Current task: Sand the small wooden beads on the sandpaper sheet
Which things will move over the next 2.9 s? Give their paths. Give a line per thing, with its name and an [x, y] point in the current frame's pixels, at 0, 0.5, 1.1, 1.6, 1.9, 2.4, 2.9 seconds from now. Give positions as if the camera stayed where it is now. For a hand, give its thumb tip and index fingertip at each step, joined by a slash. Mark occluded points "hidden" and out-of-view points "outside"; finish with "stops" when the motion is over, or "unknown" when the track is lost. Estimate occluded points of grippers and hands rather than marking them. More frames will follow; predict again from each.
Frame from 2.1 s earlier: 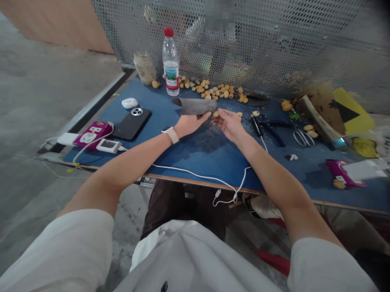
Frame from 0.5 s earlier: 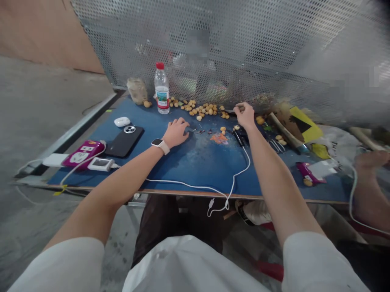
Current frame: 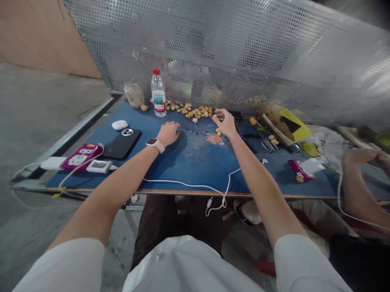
small wooden bead: hidden [205, 130] [203, 132] [194, 136] [192, 136] hidden hidden
left hand: [177, 133]/[180, 129] [171, 131]/[173, 125] [177, 132]/[180, 126] [192, 139]/[193, 137] [189, 137]/[192, 136] stops
right hand: [212, 118]/[214, 114] [204, 132]/[203, 128] [201, 133]/[200, 130] [192, 137]/[190, 130] [205, 133]/[204, 130] [198, 125]/[194, 121] [202, 123]/[200, 118]

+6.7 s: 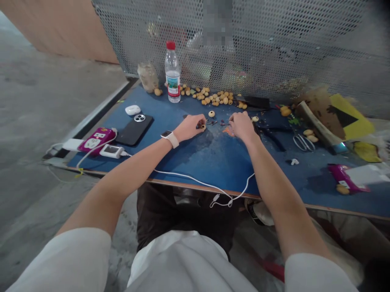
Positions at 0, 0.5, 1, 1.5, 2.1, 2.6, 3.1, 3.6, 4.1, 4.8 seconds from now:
thin metal drill bit: hidden hidden [208, 126] [209, 126] [209, 124] [210, 121] [211, 119] [211, 120] [210, 123] [214, 124]
left hand: [202, 130]/[204, 126] [204, 130]/[204, 126] [204, 129]/[204, 127] [204, 130]/[203, 128] [204, 129]/[205, 127] [209, 124]/[205, 120] [212, 119]/[210, 119] [210, 121]/[208, 118] [205, 126]/[207, 122] [202, 126]/[208, 123]
right hand: [228, 121]/[227, 123] [203, 127]/[204, 127] [204, 126]/[204, 128] [203, 127]/[205, 128] [205, 126]/[205, 128] [207, 119]/[207, 120] [208, 117]/[208, 118] [208, 118]/[206, 118] [209, 124]/[205, 123] [220, 123]/[217, 122]

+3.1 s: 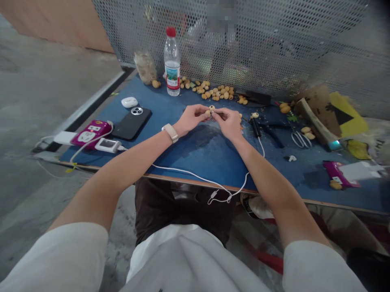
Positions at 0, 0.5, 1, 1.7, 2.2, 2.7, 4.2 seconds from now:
small wooden bead: [208, 114] [207, 115] [206, 119] [206, 118] [201, 119] stops
black corded rotary tool: [255, 127] [255, 127] [255, 127] [255, 127] [254, 128] [238, 113] [226, 115]
left hand: [213, 114]/[210, 113] [211, 116]/[208, 112] [205, 121]/[207, 117] [202, 121]/[208, 117] [199, 121]/[202, 120] stops
right hand: [209, 111]/[208, 112] [208, 113]/[206, 113] [209, 119]/[205, 118] [221, 119]/[217, 118] [248, 125]/[259, 114] [234, 116]/[236, 114] [221, 117]/[220, 114]

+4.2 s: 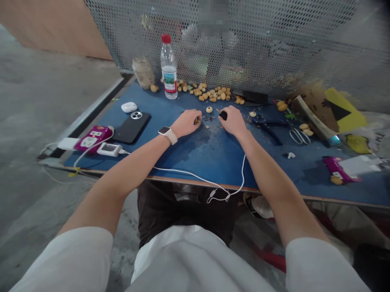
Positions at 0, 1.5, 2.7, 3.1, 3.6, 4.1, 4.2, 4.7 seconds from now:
small wooden bead: [199, 122] [199, 121] [201, 119] [204, 122] hidden hidden hidden [207, 128]
black corded rotary tool: [224, 115] [218, 113] [217, 106] [225, 116] [227, 118] [226, 119] [225, 120] [235, 114]
thin metal drill bit: [211, 118] hidden hidden [213, 121] [213, 124] [212, 126] [211, 127] [216, 119]
left hand: [197, 123]/[199, 124] [197, 122]/[201, 121] [198, 122]/[203, 120] [204, 124]/[208, 120] [209, 127]/[210, 128] [208, 128]/[208, 130] [207, 128]/[208, 130] [214, 118]/[212, 121]
right hand: [219, 118]/[218, 115] [216, 118]/[210, 115] [208, 111]/[215, 112] [212, 124]/[217, 122] [210, 125]/[213, 119] [209, 126]/[212, 120] [209, 126]/[212, 121] [213, 120]/[223, 116]

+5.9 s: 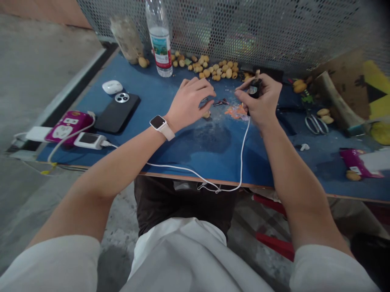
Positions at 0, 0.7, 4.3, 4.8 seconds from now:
black corded rotary tool: [249, 96] [245, 100] [331, 87] [321, 88]
white power cable: [207, 180] [207, 178] [219, 175] [221, 173]
left hand: [213, 102]/[215, 100] [200, 112]/[203, 108] [169, 93]/[176, 88] [169, 92]/[177, 88]

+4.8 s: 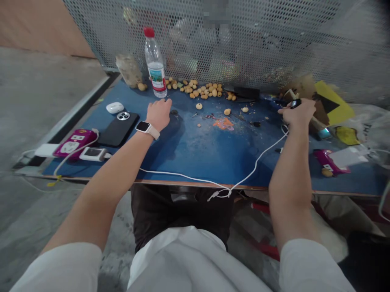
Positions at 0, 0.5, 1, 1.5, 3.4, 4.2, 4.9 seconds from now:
black corded rotary tool: [290, 102] [284, 102] [274, 105] [270, 108] [216, 118] stops
white power cable: [217, 181] [218, 179] [231, 182] [233, 182] [197, 193] stops
left hand: [165, 110]/[171, 107] [165, 112]/[170, 108] [165, 112]/[171, 109] [170, 112]/[175, 109] [204, 125]/[204, 120] [193, 112]/[197, 114] [196, 114]/[199, 117]

